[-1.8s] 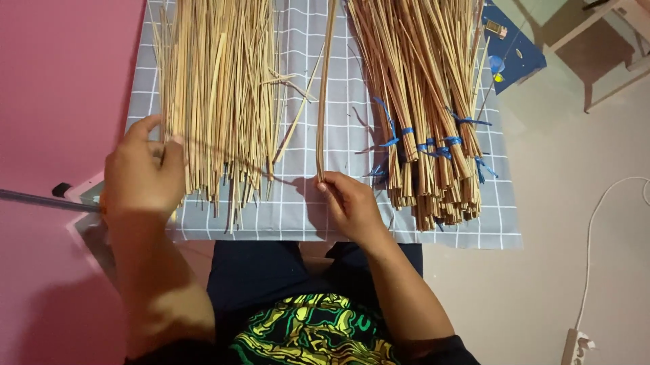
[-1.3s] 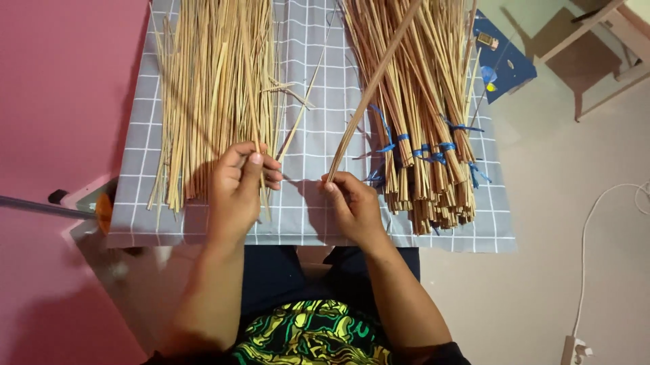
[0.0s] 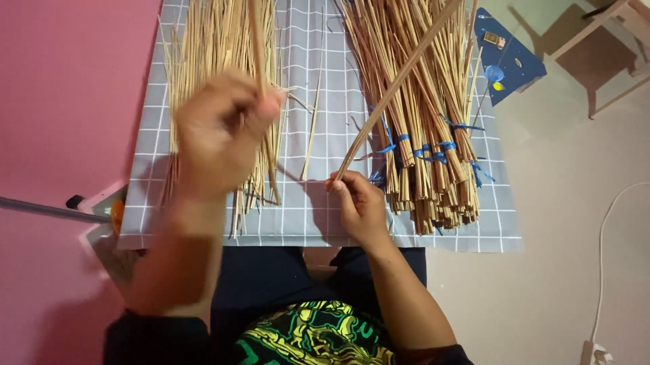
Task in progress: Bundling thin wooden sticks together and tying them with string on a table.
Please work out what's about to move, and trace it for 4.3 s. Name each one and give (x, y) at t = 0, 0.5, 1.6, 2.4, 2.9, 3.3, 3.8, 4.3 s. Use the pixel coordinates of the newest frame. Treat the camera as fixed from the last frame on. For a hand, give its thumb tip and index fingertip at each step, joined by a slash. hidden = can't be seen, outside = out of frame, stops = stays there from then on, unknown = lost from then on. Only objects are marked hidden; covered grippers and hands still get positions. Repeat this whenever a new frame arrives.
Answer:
bunch of thin wooden sticks: (396, 86) (342, 97) (388, 105) (383, 111) (387, 105) (403, 107) (405, 112) (418, 108)
thin wooden stick: (259, 61) (321, 93) (374, 97) hidden hidden hidden hidden hidden
very thin wooden stick: (315, 109) (315, 109) (298, 132) (373, 139) hidden hidden hidden hidden
pair of thin wooden sticks: hidden hidden hidden hidden hidden hidden (190, 109) (298, 114)
left hand: (273, 102)/(275, 109) (325, 149)/(326, 151) (296, 166)/(295, 171) (314, 186)/(324, 187) (227, 146)/(209, 141) (215, 148)/(214, 147) (188, 149)/(194, 148) (294, 172)/(296, 163)
right hand: (336, 183)/(329, 180) (321, 195)/(312, 191) (328, 186)/(321, 177) (328, 190)/(322, 173) (325, 187)/(320, 173) (325, 188)/(318, 182) (325, 191)/(318, 184) (333, 187)/(327, 180)

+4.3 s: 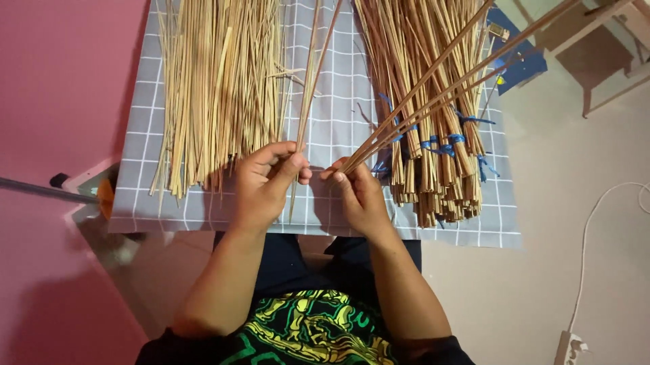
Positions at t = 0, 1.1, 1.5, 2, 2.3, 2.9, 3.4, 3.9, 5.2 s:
bunch of thin wooden sticks: (432, 96) (254, 232) (553, 42) (477, 79) (436, 91) (446, 89) (324, 114) (490, 87) (412, 90)
pair of thin wooden sticks: (307, 96) (353, 129) (321, 82) (284, 81) (299, 99) (307, 101) (389, 107) (283, 80) (249, 126)
left hand: (300, 157)/(302, 148) (281, 178)/(288, 175) (257, 172)/(261, 166) (268, 167)/(272, 162) (288, 156)/(293, 149) (289, 164)/(292, 159) (276, 195)/(282, 190) (225, 177)/(228, 173) (258, 133)/(257, 130)
right hand: (338, 175)/(332, 167) (372, 133)/(357, 132) (512, 82)/(499, 69) (388, 131)/(390, 122) (364, 143)/(363, 132) (370, 151)/(374, 121) (381, 149)/(374, 124) (490, 108)/(481, 118) (335, 200)/(336, 209)

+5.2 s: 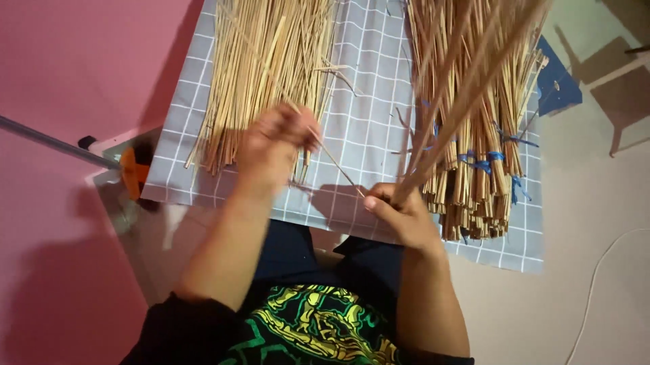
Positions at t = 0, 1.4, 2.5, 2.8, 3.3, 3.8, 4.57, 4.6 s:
bunch of thin wooden sticks: (462, 101) (473, 121) (413, 68) (399, 49) (393, 56) (378, 65) (361, 72) (361, 77)
pair of thin wooden sticks: (300, 114) (423, 136) hidden hidden hidden hidden hidden hidden
left hand: (307, 122)/(307, 119) (370, 183)/(364, 192) (397, 158)/(392, 161) (395, 171)/(401, 153) (379, 160)/(386, 152) (365, 149)/(373, 157) (364, 144)/(375, 150) (363, 143)/(375, 150)
right hand: (366, 199)/(365, 208) (372, 174)/(352, 173) (358, 176)/(347, 152) (368, 166)/(357, 143) (377, 153)/(367, 162) (364, 161)/(351, 159) (360, 167)/(362, 178) (362, 167)/(364, 180)

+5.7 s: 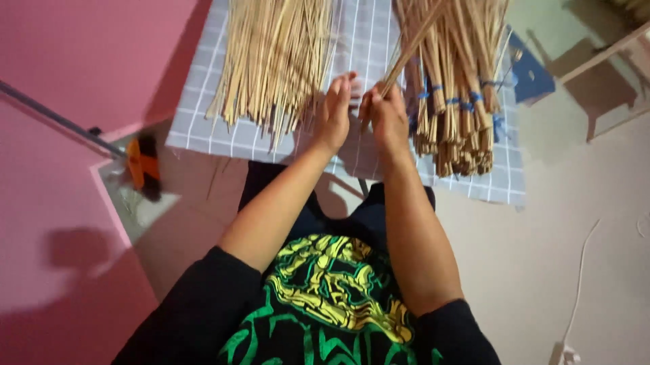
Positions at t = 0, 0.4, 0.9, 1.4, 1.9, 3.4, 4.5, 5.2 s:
bunch of thin wooden sticks: (406, 56) (380, 72) (381, 56) (379, 35) (380, 25) (410, 42) (402, 42) (451, 27)
left hand: (347, 82)/(355, 73) (354, 84)/(370, 82) (322, 73)/(321, 74) (277, 76)/(264, 78) (301, 62)/(298, 58) (269, 67)/(274, 69) (364, 119)/(364, 111) (332, 75)/(334, 77)
right hand: (375, 94)/(373, 94) (366, 94)/(363, 91) (364, 95)/(361, 109) (361, 95)/(356, 106) (364, 95)/(357, 105) (374, 90)/(370, 119) (372, 94)/(356, 91) (390, 87)/(388, 120)

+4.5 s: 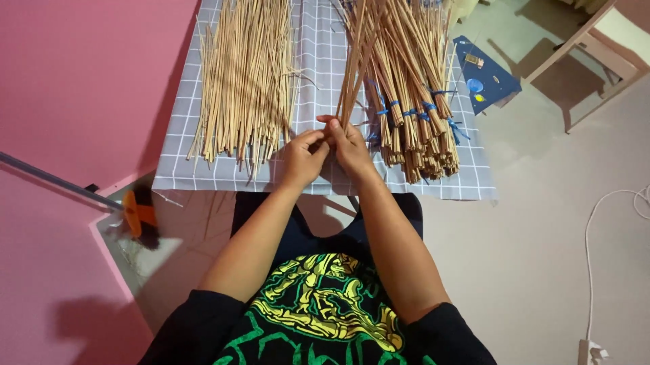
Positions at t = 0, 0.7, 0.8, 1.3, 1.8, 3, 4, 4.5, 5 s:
bunch of thin wooden sticks: (353, 71) (389, 53) (386, 56) (382, 49) (387, 43) (413, 48) (411, 44) (383, 32) (399, 46)
thin wooden stick: hidden hidden hidden hidden hidden hidden (291, 31) (341, 50) hidden
left hand: (333, 141)/(331, 135) (292, 107)/(294, 109) (258, 99)/(257, 97) (228, 120)/(232, 122) (281, 109)/(283, 103) (242, 105)/(237, 104) (283, 117)/(286, 108) (331, 121)/(334, 113) (244, 121)/(234, 121)
right hand: (334, 118)/(320, 118) (348, 110)/(352, 139) (346, 111)/(353, 138) (343, 111)/(353, 137) (344, 112)/(339, 132) (345, 117)/(343, 123) (349, 116)/(338, 119) (329, 120)/(322, 119) (350, 112)/(350, 140)

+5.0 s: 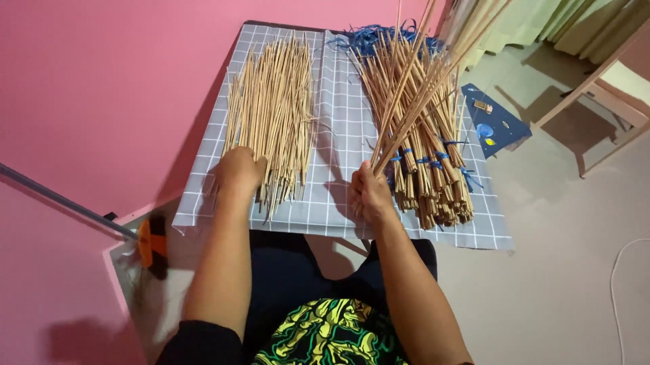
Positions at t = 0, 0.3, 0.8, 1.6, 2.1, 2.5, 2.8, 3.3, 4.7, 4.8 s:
bunch of thin wooden sticks: (414, 101) (405, 114) (402, 118) (401, 125) (406, 131) (352, 126) (343, 120) (364, 114) (370, 126) (370, 125)
thin wooden stick: hidden hidden hidden (338, 136) (354, 125) hidden hidden hidden hidden hidden
left hand: (265, 163)/(256, 162) (259, 165)/(258, 168) (260, 155)/(265, 156) (347, 179)/(343, 170) (343, 177)/(344, 181) (360, 191)/(338, 140) (367, 145)/(356, 171) (375, 148)/(359, 171) (260, 160)/(260, 165) (253, 157)/(259, 165)
right hand: (367, 159)/(366, 185) (366, 159)/(368, 185) (368, 158)/(368, 185) (361, 163)/(347, 169) (349, 161)/(332, 163) (336, 182)/(338, 184) (338, 178)/(345, 190) (340, 186)/(328, 182) (349, 170)/(344, 177) (350, 170)/(343, 176)

